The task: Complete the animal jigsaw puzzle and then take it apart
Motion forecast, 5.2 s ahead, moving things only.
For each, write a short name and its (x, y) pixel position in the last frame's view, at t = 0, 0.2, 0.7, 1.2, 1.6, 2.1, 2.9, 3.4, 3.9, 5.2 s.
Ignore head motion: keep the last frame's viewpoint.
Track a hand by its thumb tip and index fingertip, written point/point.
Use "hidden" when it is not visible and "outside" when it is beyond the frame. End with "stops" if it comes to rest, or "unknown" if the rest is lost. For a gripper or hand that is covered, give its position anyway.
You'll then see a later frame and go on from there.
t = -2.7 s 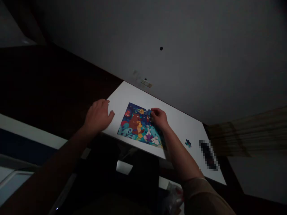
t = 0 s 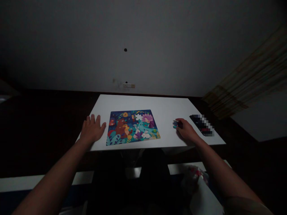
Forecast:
blue and teal jigsaw piece: (176, 124) (172, 124) (149, 114) (141, 115) (140, 117) (139, 117) (140, 117) (143, 113) (138, 116) (138, 116)
left hand: (104, 122)/(98, 116) (106, 120)/(100, 114) (108, 118)/(103, 112) stops
right hand: (176, 127)/(173, 121) (172, 126)/(172, 119) (148, 118)/(147, 114) (142, 116)/(140, 114) (142, 118)/(138, 115) (140, 119)/(137, 115) (140, 122)/(138, 117) (141, 114)/(141, 111) (140, 116)/(138, 115) (144, 113)/(139, 109)

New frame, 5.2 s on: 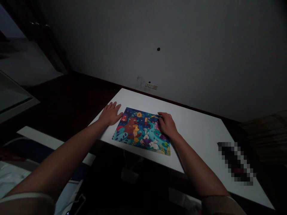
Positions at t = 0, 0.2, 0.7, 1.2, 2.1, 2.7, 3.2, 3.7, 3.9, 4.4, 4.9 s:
colorful animal jigsaw puzzle: (143, 130) (143, 130) (143, 130) (144, 126) (158, 125) (166, 131) (166, 133) (165, 134) (165, 134) (166, 136) (167, 136)
left hand: (122, 112)/(119, 105) (123, 112)/(120, 105) (122, 113)/(119, 105) (120, 112)/(121, 107) (147, 131)/(146, 120) (146, 155)/(155, 143) (148, 153)/(153, 147) (151, 156)/(159, 145) (151, 156)/(156, 144) (151, 153)/(157, 144) (152, 151)/(158, 144)
right hand: (159, 118)/(154, 113) (149, 124)/(146, 115) (147, 125)/(148, 115) (148, 127)/(146, 119) (158, 133)/(159, 128) (163, 142)/(166, 134) (165, 145)/(165, 136) (157, 155)/(155, 138) (158, 156)/(156, 139) (155, 158)/(155, 140) (157, 152)/(155, 141)

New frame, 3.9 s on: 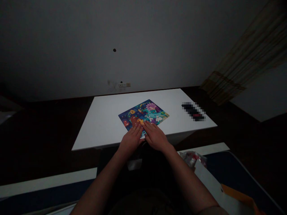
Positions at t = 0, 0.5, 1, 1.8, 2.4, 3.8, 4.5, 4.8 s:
left hand: (143, 139)/(143, 128) (141, 137)/(143, 127) (141, 134)/(143, 127) (140, 133)/(146, 127) (141, 136)/(146, 131) (138, 133)/(142, 126) (134, 139)/(143, 132) (134, 138)/(143, 132)
right hand: (146, 135)/(140, 124) (145, 138)/(140, 125) (145, 132)/(141, 126) (146, 132)/(141, 126) (147, 133)/(140, 131) (144, 136)/(140, 126) (144, 140)/(140, 131) (142, 139)/(138, 133)

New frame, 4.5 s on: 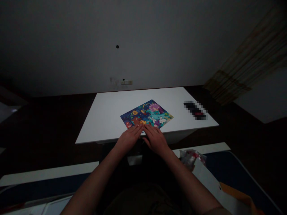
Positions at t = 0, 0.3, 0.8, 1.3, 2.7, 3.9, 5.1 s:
left hand: (135, 135)/(144, 129) (135, 134)/(144, 129) (138, 128)/(141, 122) (140, 135)/(141, 124) (134, 138)/(137, 126) (128, 137)/(132, 129) (126, 132)/(132, 126)
right hand: (145, 137)/(141, 127) (143, 135)/(140, 129) (144, 135)/(141, 131) (144, 136)/(138, 130) (150, 134)/(143, 130) (151, 134)/(145, 131) (148, 129)/(146, 128)

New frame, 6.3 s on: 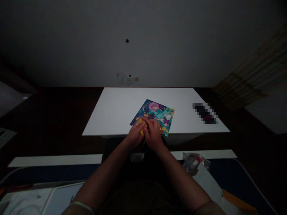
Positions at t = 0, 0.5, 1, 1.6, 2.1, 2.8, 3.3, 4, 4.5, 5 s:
bunch of teal jigsaw pieces: (141, 126) (117, 116) (112, 115) (110, 118) stops
bunch of blue and orange jigsaw pieces: hidden hidden hidden hidden (148, 124) (154, 121) (143, 114) (132, 112) (132, 117) (132, 117)
left hand: (145, 122)/(147, 118) (122, 118)/(121, 115) (119, 116)/(117, 110) (144, 135)/(146, 124) (138, 125)/(143, 120) (150, 125)/(154, 119) (142, 114)/(143, 110) (133, 108)/(134, 106) (129, 107)/(133, 111) unknown
right hand: (145, 126)/(142, 119) (150, 131)/(150, 121) (155, 134)/(150, 126) (161, 132)/(154, 128) (157, 126)/(151, 124) (158, 121)/(154, 119) (148, 113)/(147, 112) (132, 116)/(131, 115) (150, 101)/(140, 105) (135, 107)/(132, 109)

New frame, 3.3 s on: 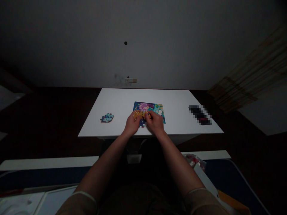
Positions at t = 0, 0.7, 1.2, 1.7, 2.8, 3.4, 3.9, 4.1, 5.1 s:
colorful animal jigsaw puzzle: (150, 113) (150, 113) (150, 113) (150, 113) (150, 116) (152, 118) (152, 117) (152, 118) (152, 121)
bunch of blue and orange jigsaw pieces: (141, 115) (129, 113) (130, 118) (130, 118) hidden (102, 120) stops
left hand: (139, 115)/(141, 112) (131, 109)/(132, 107) (126, 108)/(130, 112) unknown
right hand: (146, 114)/(144, 113) (129, 117)/(128, 116) (147, 102)/(137, 107) (133, 108)/(130, 110) (134, 132)/(136, 121) (141, 132)/(138, 127) (139, 130)/(140, 129) (140, 123)/(141, 122) (146, 136)/(143, 123)

